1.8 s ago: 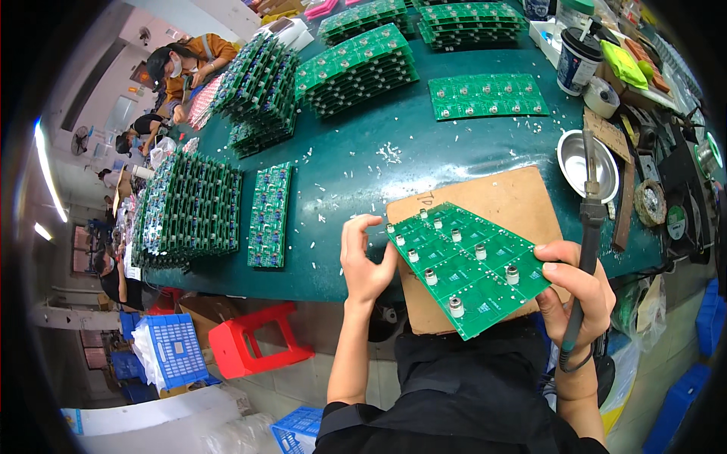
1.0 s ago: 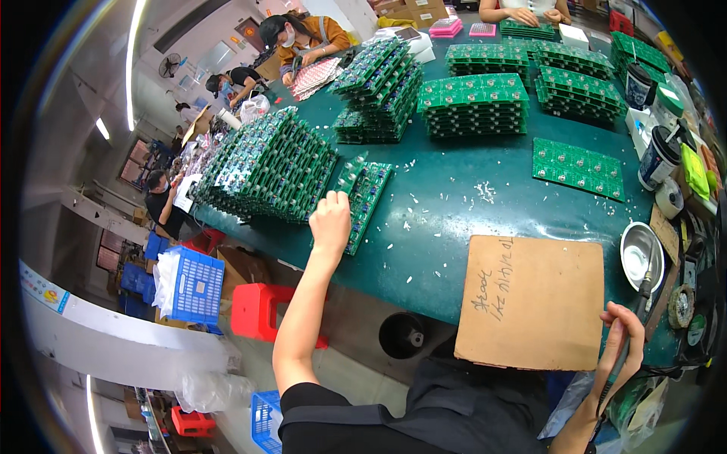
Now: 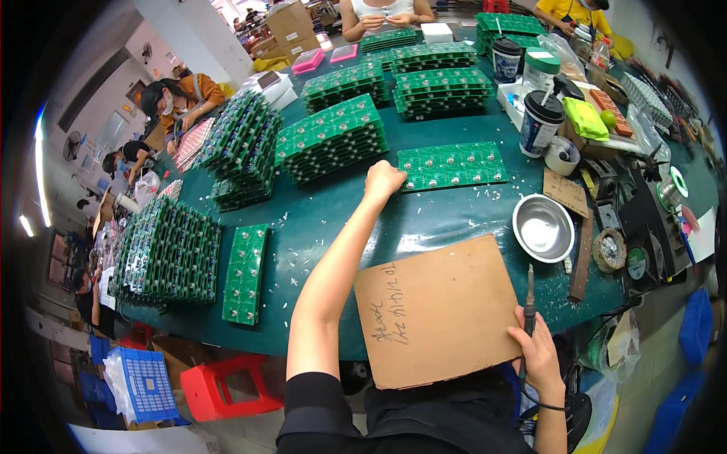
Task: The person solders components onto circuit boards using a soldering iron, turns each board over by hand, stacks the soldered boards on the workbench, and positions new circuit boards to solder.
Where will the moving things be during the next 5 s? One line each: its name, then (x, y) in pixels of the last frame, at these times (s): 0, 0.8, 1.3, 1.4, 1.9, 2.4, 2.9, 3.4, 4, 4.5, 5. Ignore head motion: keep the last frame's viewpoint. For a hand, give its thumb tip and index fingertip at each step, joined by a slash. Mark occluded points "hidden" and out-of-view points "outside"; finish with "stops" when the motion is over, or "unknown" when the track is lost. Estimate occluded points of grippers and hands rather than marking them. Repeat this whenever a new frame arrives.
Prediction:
soldering iron: (529, 316) (608, 291) (506, 247) (503, 242) (510, 237) (501, 279) (498, 277) (404, 336) (396, 331) (387, 333) (424, 316)
cardboard pad with red foam backing: (437, 311) (458, 287) (398, 292) (395, 293) (394, 274) (433, 317) stops
green circuit board: (452, 166) (393, 191) hidden hidden hidden (432, 319) stops
left hand: (405, 173)/(397, 177) (341, 237)/(343, 233) (320, 319)/(324, 301) (315, 321)/(319, 301) (309, 306)/(318, 282) (357, 323)/(367, 323) (334, 313)/(339, 294) (353, 301)/(352, 297) (359, 303)/(357, 302) (362, 305)/(361, 303) (362, 302)/(363, 298)
right hand: (517, 355)/(515, 328) (571, 274)/(588, 255) (478, 247)/(487, 236) (473, 250)/(486, 237) (478, 240)/(488, 228) (500, 308)/(490, 294) (490, 321)/(477, 306) (413, 353)/(407, 332) (405, 349)/(400, 330) (397, 355)/(388, 333) (436, 342)/(433, 318)

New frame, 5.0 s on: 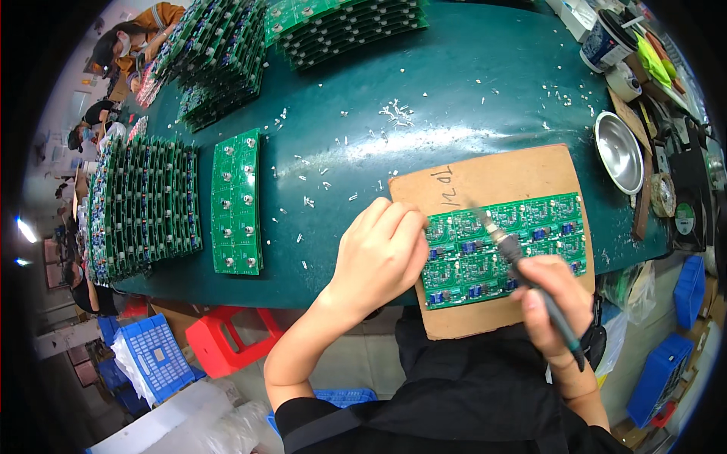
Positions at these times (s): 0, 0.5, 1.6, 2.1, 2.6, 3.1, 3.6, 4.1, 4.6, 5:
soldering iron: (517, 255) (640, 247) (512, 271) (544, 267) (547, 264) (545, 265) (585, 263) (571, 255) (584, 252) (602, 254)
left hand: (416, 230)/(421, 226) (389, 237)/(395, 230) (451, 229)/(455, 225) (447, 226)/(454, 221) (478, 223)/(484, 216) (485, 221)/(489, 217) (484, 221)/(491, 216) (513, 214)/(518, 208) (518, 213)/(523, 210) (542, 208)/(545, 197)
right hand: (531, 291)/(533, 259) (643, 240)/(649, 224) (522, 299)/(522, 276) (552, 295)/(555, 274) (557, 291)/(559, 270) (555, 292)/(556, 269) (596, 287)/(593, 268) (582, 282)/(581, 260) (597, 276)/(593, 258) (617, 275)/(611, 258)

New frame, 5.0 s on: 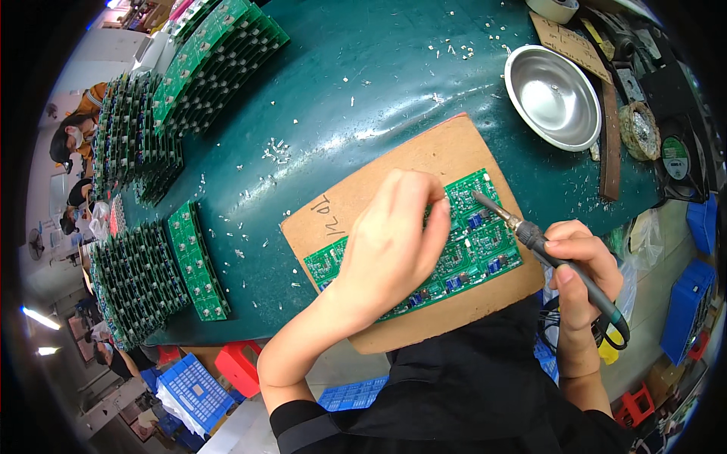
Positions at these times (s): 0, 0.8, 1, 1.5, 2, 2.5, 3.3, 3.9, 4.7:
soldering iron: (536, 242) (545, 224) (647, 212) (421, 347) (383, 344) (389, 341) (424, 334) (469, 323) (468, 313)
left hand: (436, 205)/(432, 193) (455, 190)/(452, 189) (451, 192)/(449, 188) (319, 301)/(313, 300) (336, 291)/(331, 294) (340, 293)/(336, 294) (368, 284)/(363, 285) (371, 289)/(369, 283) (399, 266)/(400, 266)
right hand: (560, 269)/(552, 245) (573, 253)/(566, 227) (635, 197)/(638, 175) (444, 370)/(435, 354) (401, 360)/(384, 351) (410, 360)/(395, 349) (441, 354)/(428, 342) (483, 350)/(481, 332) (486, 339)/(481, 320)

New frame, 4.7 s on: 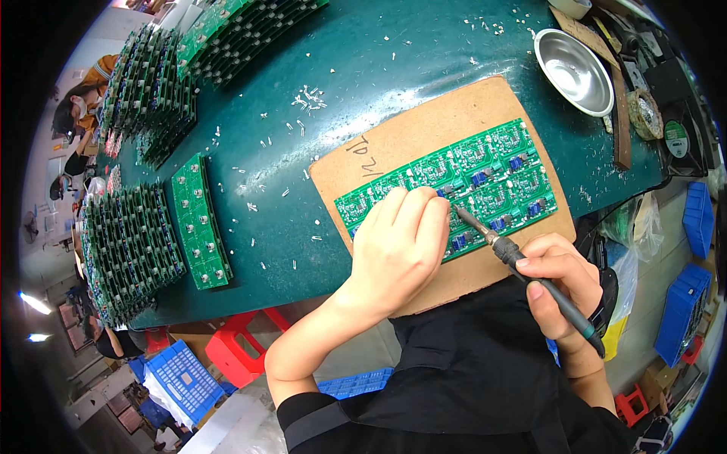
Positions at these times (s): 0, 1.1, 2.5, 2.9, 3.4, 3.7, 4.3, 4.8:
soldering iron: (513, 257) (552, 240) (638, 167) (595, 157) (631, 145) (631, 142) (624, 172) (618, 145)
green circuit board: (451, 199) (451, 199) (451, 199) (451, 199) (449, 204) (448, 197) (429, 225) (432, 222)
left hand: (436, 214)/(441, 210) (471, 198)/(478, 195) (507, 184)/(516, 180) (378, 201)/(377, 183) (320, 203)/(307, 199) (323, 198)/(309, 195) (319, 209)/(307, 200) (354, 242)/(347, 232)
right hand: (532, 285)/(528, 262) (567, 268)/(563, 247) (647, 201)/(645, 184) (570, 204)/(581, 191) (577, 230)/(595, 204) (568, 227)/(590, 207) (532, 265)/(569, 255) (540, 236)/(571, 224)

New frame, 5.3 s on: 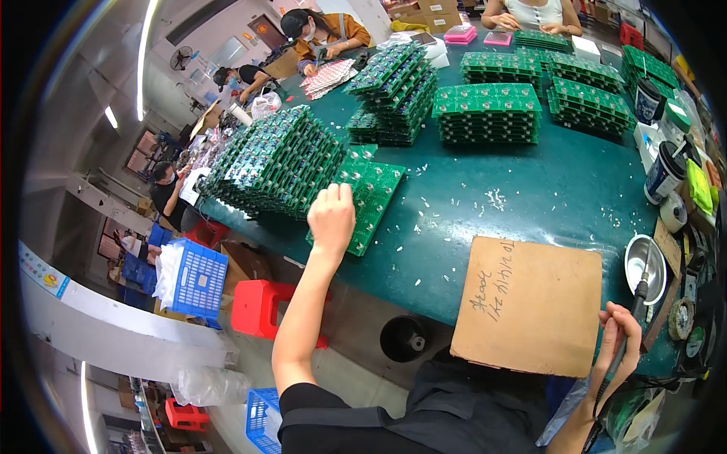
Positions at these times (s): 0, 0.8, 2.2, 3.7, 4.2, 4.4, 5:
soldering iron: (638, 297) (638, 318) hidden hidden hidden hidden hidden
cardboard pad with red foam backing: (528, 306) (528, 308) (528, 308) (528, 308) (528, 308) (530, 307) (536, 155)
green circuit board: (486, 98) (486, 98) (486, 98) (517, 148) (517, 153) (517, 153) hidden
stack of green circuit boards: (487, 113) (487, 113) (487, 113) (515, 164) (515, 172) stops
thin solder wire: hidden (321, 259) (419, 283) (419, 283) (419, 283) hidden hidden
left hand: (346, 198)/(345, 197) (341, 201)/(338, 192) (386, 127)/(405, 125) (448, 156)/(459, 157) (425, 159)/(437, 157) (446, 245)/(445, 234) (404, 132)/(412, 115)
right hand: (614, 324)/(617, 314) (615, 335)/(617, 326) (640, 217)/(621, 201) (580, 156)/(567, 163) (588, 176)/(579, 180) (598, 286)/(611, 281) (666, 175)/(647, 151)

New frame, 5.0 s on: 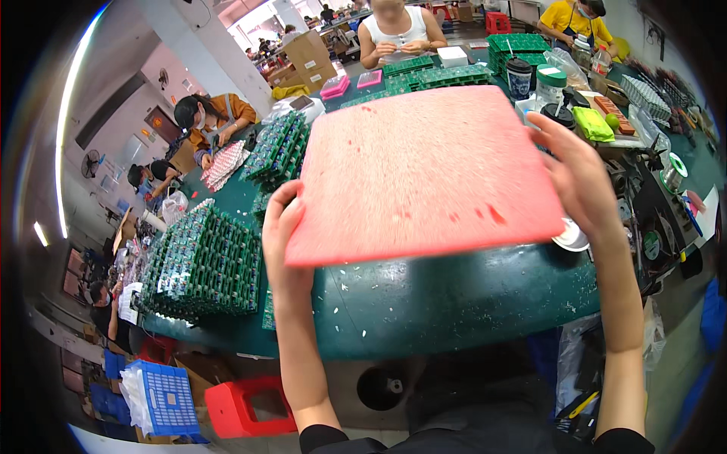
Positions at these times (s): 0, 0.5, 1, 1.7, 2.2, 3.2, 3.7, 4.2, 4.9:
soldering iron: hidden hidden hidden hidden (644, 262) (464, 324) (467, 322) (491, 320) (488, 317)
cardboard pad with red foam backing: (423, 179) (412, 178) (423, 175) (485, 317) stops
left hand: (300, 205)/(304, 185) (346, 189)/(348, 189) (348, 223)/(347, 203) (404, 328)/(424, 324) (359, 311)/(367, 306) (418, 301)/(415, 299) (421, 304)/(420, 300) (420, 302)/(422, 297) (447, 297)/(446, 291)
right hand: (550, 138)/(527, 126) (465, 156)/(462, 155) (509, 169)/(496, 160) (551, 304)/(540, 296) (651, 263)/(646, 250) (472, 351)/(475, 329) (472, 350)/(474, 328) (502, 342)/(504, 324) (497, 338)/(496, 323)

